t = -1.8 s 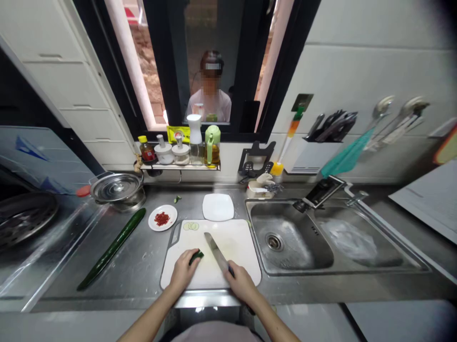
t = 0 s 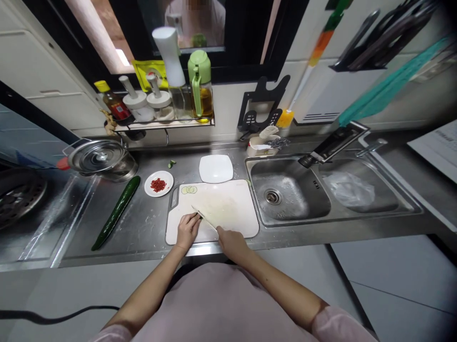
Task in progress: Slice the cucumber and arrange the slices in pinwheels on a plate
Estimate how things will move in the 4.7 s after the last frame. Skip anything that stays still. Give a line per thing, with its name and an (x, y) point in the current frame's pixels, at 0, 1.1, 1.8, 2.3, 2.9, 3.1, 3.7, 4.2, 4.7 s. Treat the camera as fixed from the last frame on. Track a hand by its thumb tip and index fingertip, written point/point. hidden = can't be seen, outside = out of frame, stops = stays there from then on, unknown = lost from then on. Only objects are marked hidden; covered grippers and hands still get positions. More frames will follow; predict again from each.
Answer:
kitchen knife with black handle: (209, 223) (207, 220) (207, 219) (208, 219) (208, 216) (214, 213) (228, 207) (236, 213) (239, 214)
thin round cucumber slice: hidden hidden hidden hidden hidden (208, 207) (211, 198) (216, 204) (200, 191)
left hand: (199, 220)/(201, 216) (198, 220)/(201, 214) (198, 219)/(200, 214) (198, 219)/(200, 213) (198, 219)/(200, 212) (196, 217)/(196, 211) (202, 200)/(200, 192) (214, 202)/(215, 203) (200, 190)/(202, 191)
right hand: (222, 237)/(219, 235) (218, 233)/(216, 231) (217, 230)/(215, 228) (217, 229)/(214, 226) (215, 224)/(215, 223) (222, 218)/(220, 215) (237, 213)/(232, 202) (245, 220)/(239, 209) (250, 222)/(245, 211)

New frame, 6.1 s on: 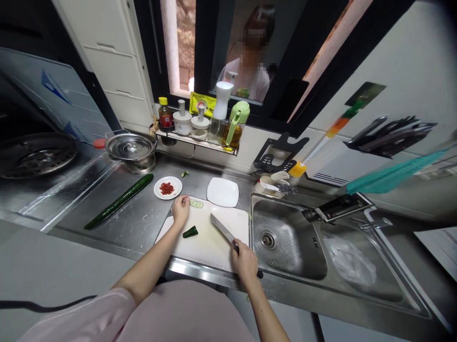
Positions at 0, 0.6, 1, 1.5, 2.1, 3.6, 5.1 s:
kitchen knife with black handle: (230, 238) (220, 234) (208, 242) (205, 243) (203, 245) (199, 237) (202, 239)
left hand: (188, 198)/(188, 197) (189, 229)/(190, 227) (191, 232)/(194, 228) (191, 232)/(194, 229) (191, 232)/(195, 230) (190, 233)/(194, 231) (190, 229)/(193, 227)
right hand: (237, 248)/(235, 240) (222, 240)/(221, 243) (212, 249)/(213, 251) (210, 254)/(210, 255) (209, 259)/(207, 257) (207, 253)/(203, 250) (209, 249)/(206, 245)

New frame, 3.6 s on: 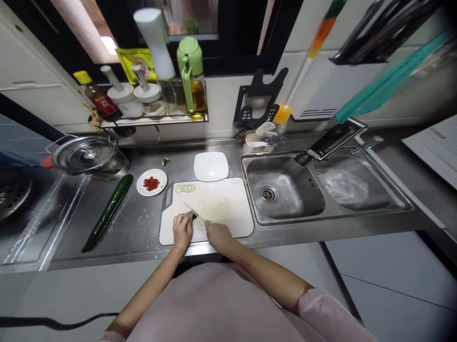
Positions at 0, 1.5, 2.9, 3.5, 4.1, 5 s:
kitchen knife with black handle: (200, 219) (203, 219) (220, 219) (222, 217) (227, 215) (226, 211)
short cucumber piece: (191, 217) (193, 215) (194, 225) stops
thin round cucumber slice: hidden hidden (204, 209) (198, 199) (195, 190) (195, 187)
left hand: (191, 218)/(194, 215) (189, 215)/(192, 211) (202, 206)/(204, 204) (198, 199)/(198, 198) (192, 189)/(195, 189) (190, 183)/(191, 183)
right hand: (212, 231)/(209, 229) (212, 226)/(209, 223) (225, 225)/(222, 217) (229, 226)/(227, 217) (235, 225)/(233, 217) (234, 221)/(231, 214)

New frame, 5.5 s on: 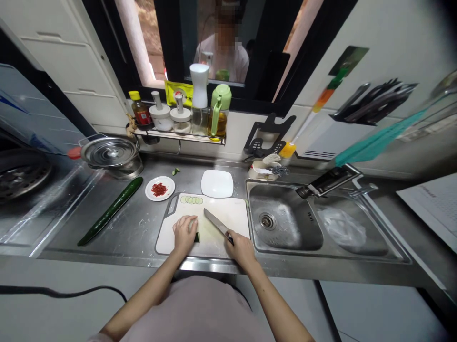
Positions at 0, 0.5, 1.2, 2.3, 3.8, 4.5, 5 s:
kitchen knife with black handle: (223, 230) (223, 230) (211, 236) (206, 243) (202, 241) (202, 238) (201, 236)
left hand: (195, 221)/(197, 219) (197, 243)/(197, 234) (193, 233)/(194, 228) (193, 233)/(195, 230) stops
right hand: (229, 239)/(228, 235) (229, 240)/(228, 238) (217, 246)/(217, 247) (214, 253)/(213, 252) (210, 253)/(207, 250) (209, 251)/(208, 248) (209, 249)/(207, 247)

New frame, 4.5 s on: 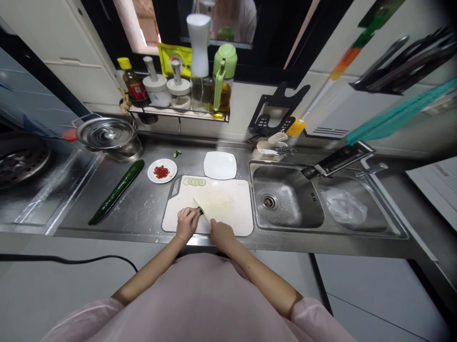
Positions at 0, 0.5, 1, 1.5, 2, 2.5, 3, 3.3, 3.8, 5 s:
kitchen knife with black handle: (207, 218) (206, 216) (214, 218) (225, 216) (227, 218) (227, 217) (228, 216) (229, 215) (228, 213) (225, 212)
thin round cucumber slice: hidden hidden hidden (214, 207) (212, 209) (212, 202) (206, 187) (207, 184) stops
left hand: (199, 213)/(200, 212) (199, 213)/(200, 213) (198, 213)/(199, 209) (194, 197)/(195, 194) (210, 206)/(210, 205) (209, 201)/(210, 200) (204, 185)/(204, 185) (203, 182)/(205, 182) (204, 180)/(204, 181) (194, 213)/(195, 211)
right hand: (214, 228)/(212, 226) (213, 227)/(211, 225) (220, 225)/(219, 225) (233, 222)/(229, 215) (233, 223)/(227, 212) (235, 225)/(230, 214) (235, 222)/(231, 213) (236, 222)/(233, 212) (236, 221)/(232, 211) (233, 219)/(230, 211)

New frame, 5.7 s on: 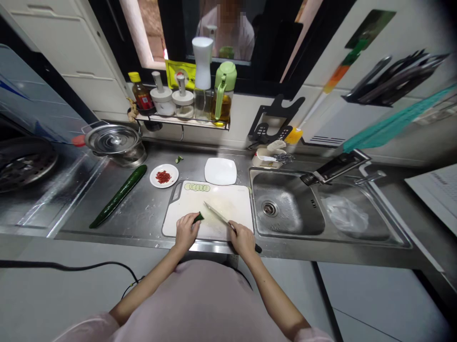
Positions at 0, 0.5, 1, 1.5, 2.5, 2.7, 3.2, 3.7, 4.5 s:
kitchen knife with black handle: (224, 220) (223, 217) (214, 222) (210, 225) (207, 223) stops
right hand: (233, 229)/(230, 221) (230, 226)/(228, 223) (221, 231)/(221, 229) (218, 235)/(217, 233) (216, 236)/(213, 235) stops

